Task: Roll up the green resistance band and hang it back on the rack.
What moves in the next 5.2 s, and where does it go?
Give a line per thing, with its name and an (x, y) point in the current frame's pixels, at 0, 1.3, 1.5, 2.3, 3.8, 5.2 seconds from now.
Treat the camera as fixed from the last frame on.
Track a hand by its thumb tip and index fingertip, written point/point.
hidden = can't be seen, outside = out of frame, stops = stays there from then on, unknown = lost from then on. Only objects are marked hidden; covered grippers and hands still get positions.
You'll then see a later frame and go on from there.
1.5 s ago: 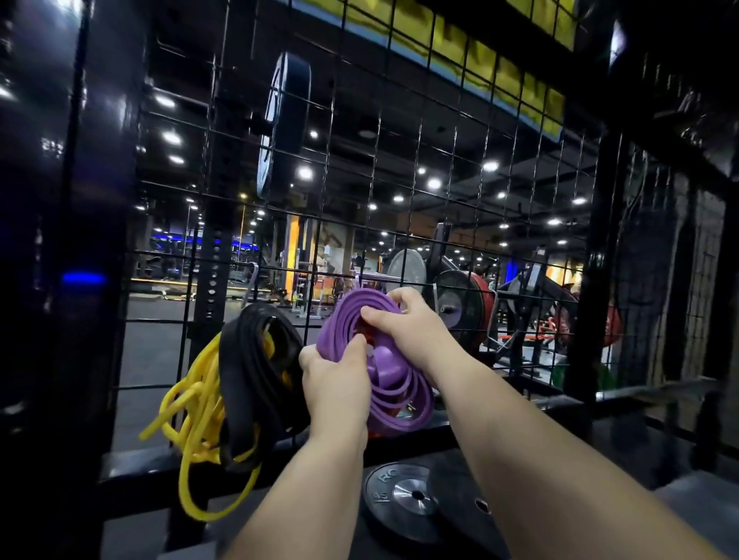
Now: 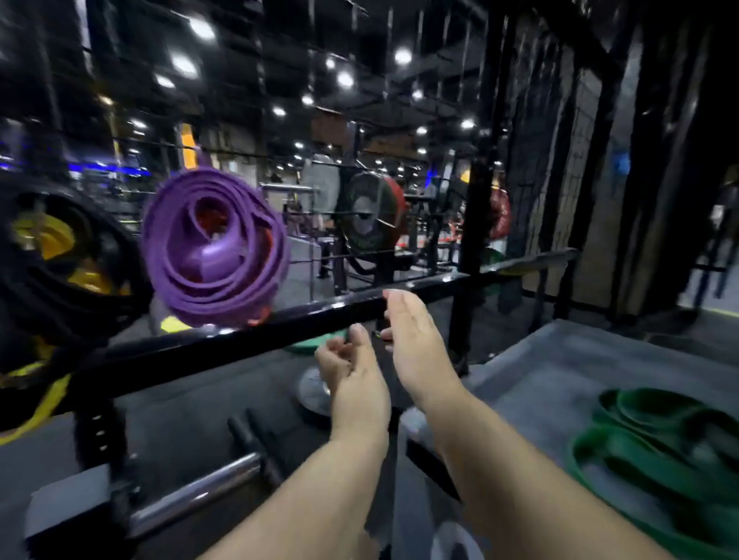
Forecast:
bright green resistance band: (658, 462) (658, 462) (658, 462) outside outside outside
dark teal-green resistance band: (687, 479) (716, 490) outside outside stops
left hand: (349, 324)/(346, 340) (654, 474)/(635, 458) (707, 488)/(685, 488) (616, 465)/(570, 442) outside outside/(692, 497)
right hand: (390, 291)/(375, 296) outside outside outside outside outside

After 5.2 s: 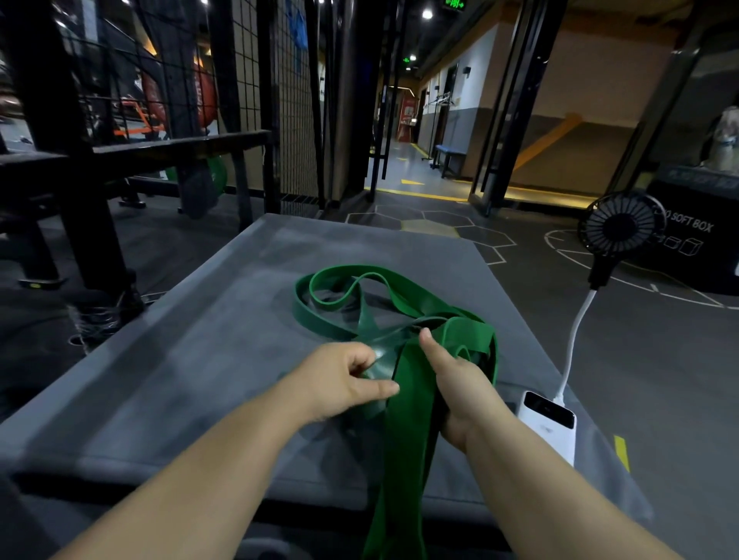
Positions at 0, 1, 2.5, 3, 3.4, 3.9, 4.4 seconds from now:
bright green resistance band: (413, 387) (377, 390) (411, 421) (391, 407) (390, 406) (324, 367) (329, 325)
dark teal-green resistance band: (358, 329) (291, 338) stops
left hand: (396, 381)/(355, 376) (356, 335)/(385, 387) (417, 439)/(406, 419) (411, 382)/(393, 380) (395, 369)/(396, 375) (324, 316)/(335, 318) (312, 288)/(295, 315)
right hand: (413, 326)/(406, 356) (363, 430)/(331, 410) (400, 372)/(380, 384) (363, 468)/(351, 458) (407, 359)/(371, 395) (431, 326)/(435, 346) (434, 333)/(433, 360)

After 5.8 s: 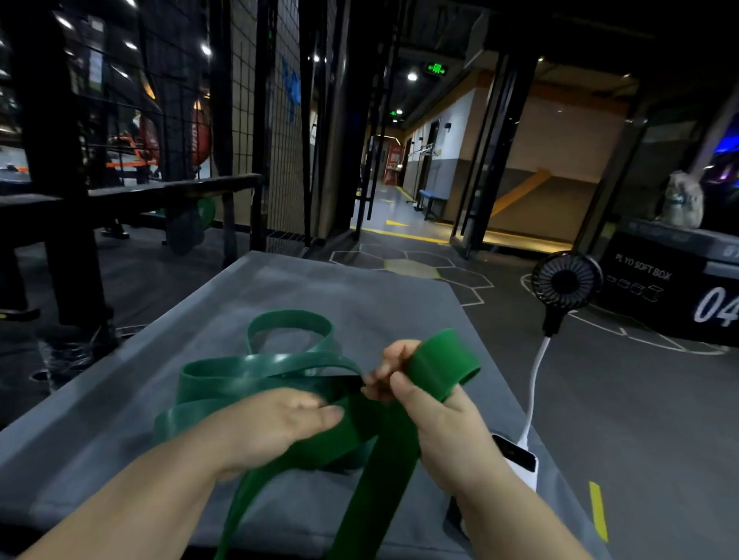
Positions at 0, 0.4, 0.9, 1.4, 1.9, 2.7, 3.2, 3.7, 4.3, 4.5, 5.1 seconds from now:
bright green resistance band: (393, 427) (375, 438) (363, 446) (387, 443) (395, 494) (343, 525) (373, 510) (381, 478) (421, 441) (447, 421) (460, 429)
left hand: (347, 407)/(325, 447) (342, 455)/(375, 411) (354, 439)/(326, 387) (325, 433)/(344, 407) (296, 513)/(324, 526) (359, 408)/(354, 407) (391, 461)/(399, 423) (350, 357)/(369, 386) (372, 553)/(401, 496) (375, 495)/(382, 477) (339, 545)/(338, 545)
right hand: (388, 379)/(381, 364) (360, 406)/(343, 378) (357, 404)/(341, 383) (386, 400)/(372, 390) (425, 359)/(398, 370) (336, 490)/(311, 518) (400, 389)/(387, 420) (361, 444)/(318, 448) (429, 380)/(404, 309) (484, 349)/(437, 292) (491, 342)/(484, 294)

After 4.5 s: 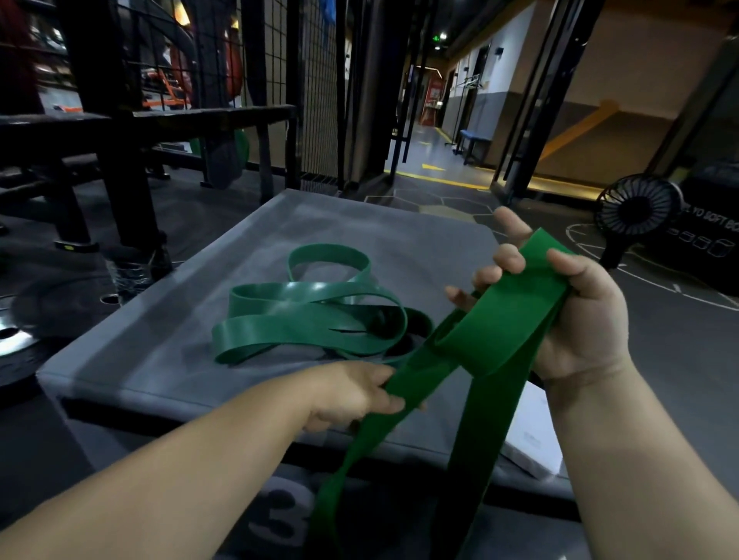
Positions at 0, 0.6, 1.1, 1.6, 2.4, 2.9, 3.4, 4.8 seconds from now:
bright green resistance band: (491, 341) (503, 350) (500, 376) (416, 407) (425, 378) (407, 418) (415, 432) (418, 363)
left hand: (414, 406)/(419, 393) (380, 442)/(378, 442) (387, 447)/(416, 387) (414, 361)/(385, 321) (366, 342)/(359, 292) (364, 328)/(373, 306) (368, 339)/(366, 333) (370, 304)/(409, 345)
right hand: (545, 261)/(491, 210) (546, 264)/(541, 216) (509, 282)/(514, 241) (397, 351)/(377, 352) (423, 315)/(416, 352) (392, 394)/(374, 418) (470, 371)/(418, 369) (430, 298)/(380, 255)

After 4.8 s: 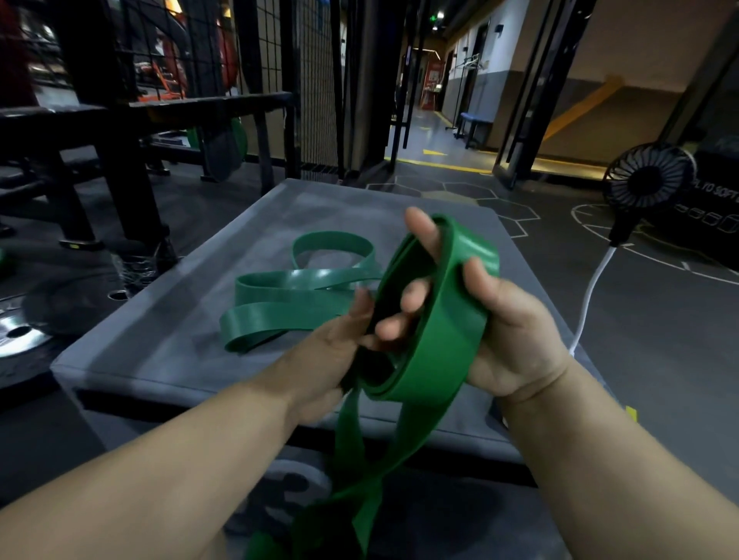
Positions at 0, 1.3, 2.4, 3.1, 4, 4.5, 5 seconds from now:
bright green resistance band: (427, 341) (504, 311) (416, 355) (431, 343) (453, 329) (405, 342) (429, 354)
left hand: (377, 284)/(418, 322) (379, 452)/(403, 423) (401, 362)/(409, 333) (410, 380)/(406, 332) (388, 340)/(384, 316) (345, 292)/(358, 300) (382, 341)/(388, 369)
right hand: (438, 273)/(385, 234) (578, 232)/(551, 182) (409, 325)/(378, 302) (484, 234)/(445, 283) (543, 215)/(478, 253) (451, 263)/(425, 314) (472, 229)/(450, 317)

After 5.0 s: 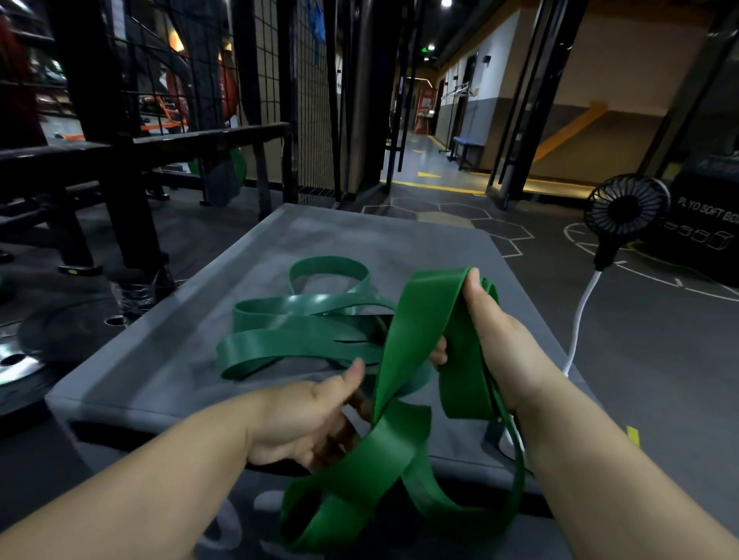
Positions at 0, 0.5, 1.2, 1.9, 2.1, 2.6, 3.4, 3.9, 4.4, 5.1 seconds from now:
bright green resistance band: (421, 381) (443, 369) (408, 372) (463, 386) (481, 386) (482, 380) (488, 361) (477, 369) (473, 375) (433, 377)
left hand: (375, 370)/(383, 395) (414, 427)/(410, 392) (315, 365)/(335, 360) (373, 348)/(365, 373) (376, 341)/(366, 359) (409, 376)/(407, 399) (425, 409)/(415, 404) (426, 425)/(418, 396) (434, 430)/(431, 401) (419, 400)/(422, 386)
right hand: (458, 261)/(441, 345) (496, 253)/(448, 324) (419, 358)/(398, 371) (527, 300)/(467, 300) (537, 277)/(486, 286) (509, 264)/(468, 263) (523, 256)/(487, 246) (496, 297)/(474, 256) (486, 307)/(477, 260) (416, 357)/(417, 266)

